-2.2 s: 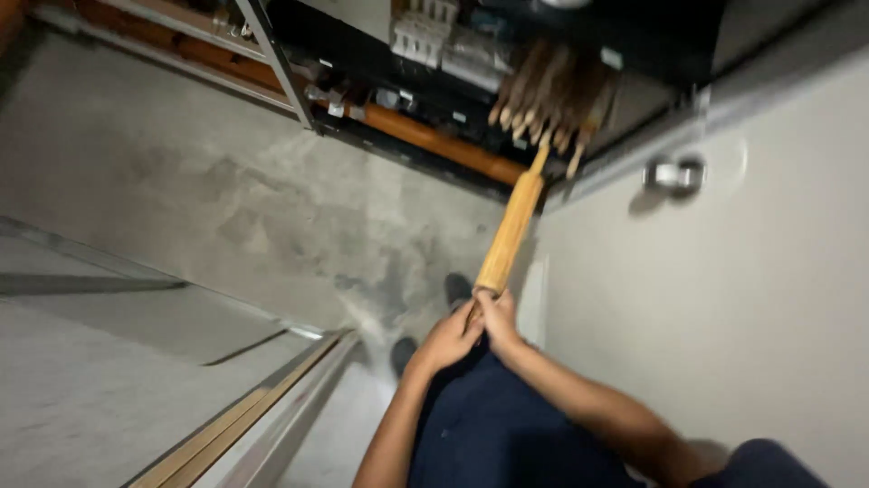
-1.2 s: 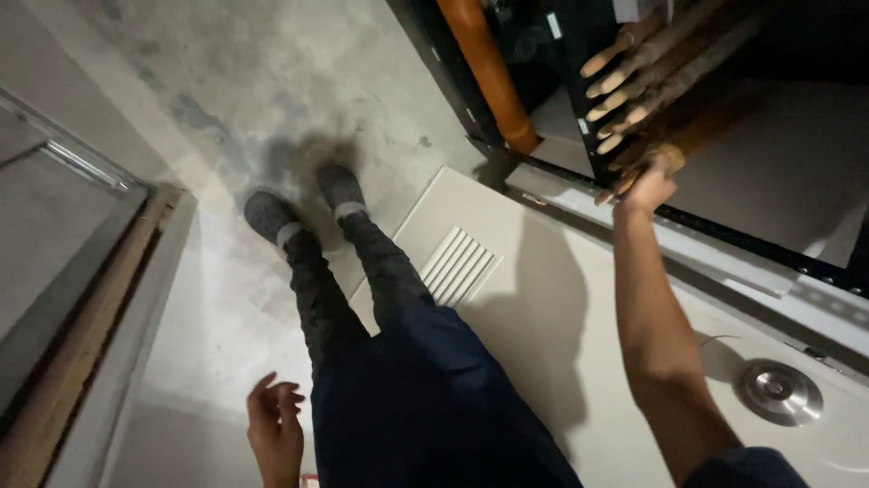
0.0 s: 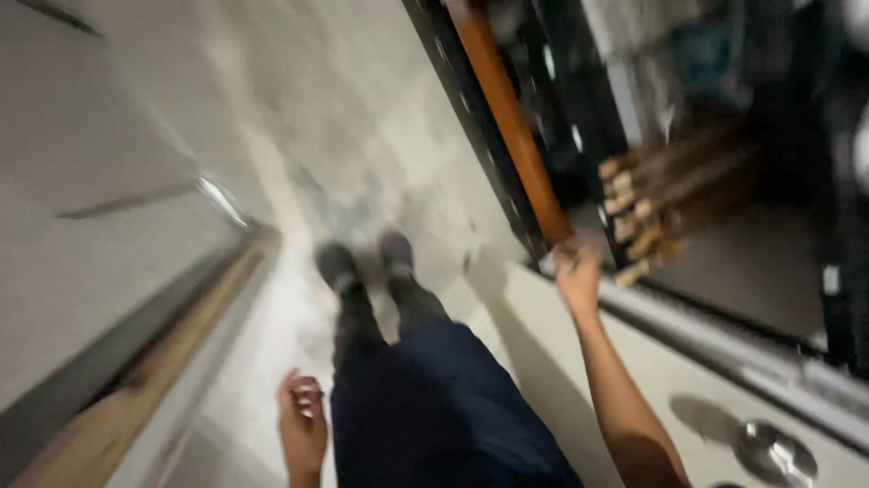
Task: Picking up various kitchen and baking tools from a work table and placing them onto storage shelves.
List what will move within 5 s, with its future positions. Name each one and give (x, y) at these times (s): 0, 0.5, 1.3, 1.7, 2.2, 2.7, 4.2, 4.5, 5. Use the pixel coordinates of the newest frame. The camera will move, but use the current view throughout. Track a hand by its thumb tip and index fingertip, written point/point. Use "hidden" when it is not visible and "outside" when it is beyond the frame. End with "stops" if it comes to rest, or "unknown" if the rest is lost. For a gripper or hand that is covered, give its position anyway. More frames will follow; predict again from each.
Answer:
left hand: (316, 392)/(299, 373) (308, 472)/(305, 452) outside outside unknown
right hand: (557, 258)/(570, 246) (418, 373)/(397, 329) outside outside unknown

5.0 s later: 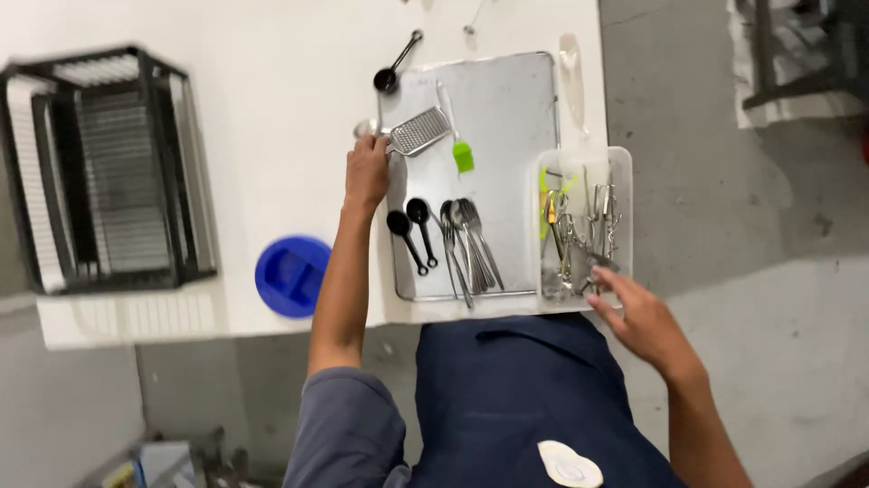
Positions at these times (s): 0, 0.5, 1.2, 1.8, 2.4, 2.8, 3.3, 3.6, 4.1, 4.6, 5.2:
flat metal grater with wire handle: (415, 131) (396, 193) (447, 279) (358, 350) outside outside outside outside outside outside outside
left hand: (387, 158)/(386, 143) (402, 229)/(403, 222) (435, 304)/(451, 302) (391, 356)/(404, 358) (245, 475)/(255, 447) outside outside outside outside outside outside
right hand: (591, 304)/(591, 271) (516, 282)/(510, 238) (483, 243)/(489, 227) (444, 288)/(394, 284) (201, 430)/(190, 411) outside outside outside outside outside outside

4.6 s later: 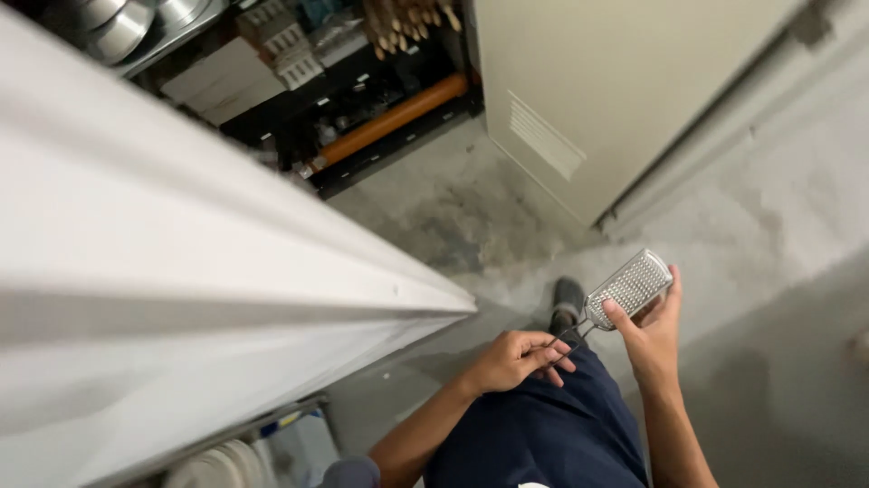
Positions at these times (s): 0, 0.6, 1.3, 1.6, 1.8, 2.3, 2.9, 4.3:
flat metal grater with wire handle: (626, 290) (592, 39) (407, 0) (342, 12) outside outside (129, 61) outside
left hand: (555, 356)/(568, 354) (577, 182)/(584, 174) (459, 118)/(462, 112) (423, 109)/(423, 99) (400, 81)/(398, 73) (357, 36)/(350, 21) (256, 147)/(260, 135) (79, 184)/(88, 178)
right hand: (611, 308)/(655, 267) (586, 148)/(578, 143) (457, 83)/(456, 73) (396, 66)/(391, 64) (381, 40)/(375, 40) outside (225, 56)/(236, 69) (68, 179)/(71, 179)

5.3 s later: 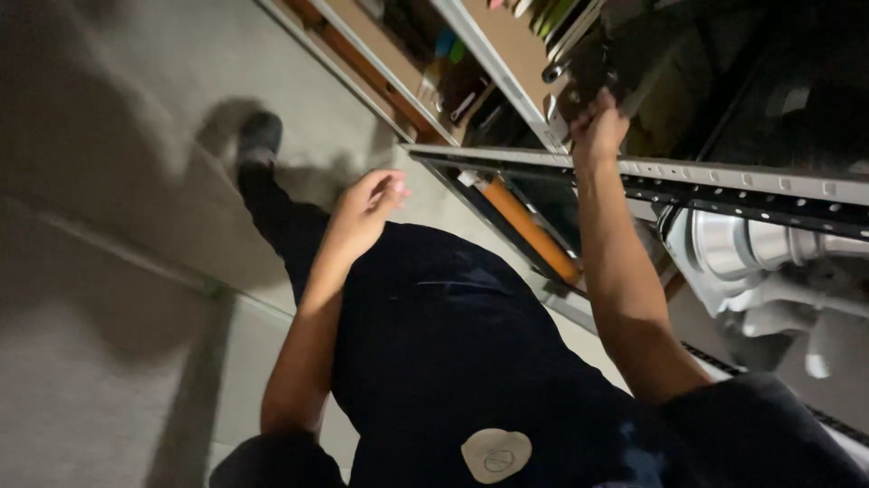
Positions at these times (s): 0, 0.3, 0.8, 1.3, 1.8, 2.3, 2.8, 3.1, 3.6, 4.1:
flat metal grater with wire handle: (638, 47) outside outside hidden hidden hidden hidden hidden hidden hidden
left hand: (400, 189)/(405, 180) (392, 234)/(398, 224) (387, 227)/(392, 213) (483, 295)/(480, 287) (606, 404)/(602, 398) (675, 454)/(663, 455) outside outside outside outside
right hand: (609, 91)/(601, 103) (608, 73)/(600, 78) (570, 113)/(580, 110) (558, 292)/(561, 270) (665, 452)/(678, 438) outside outside outside outside outside

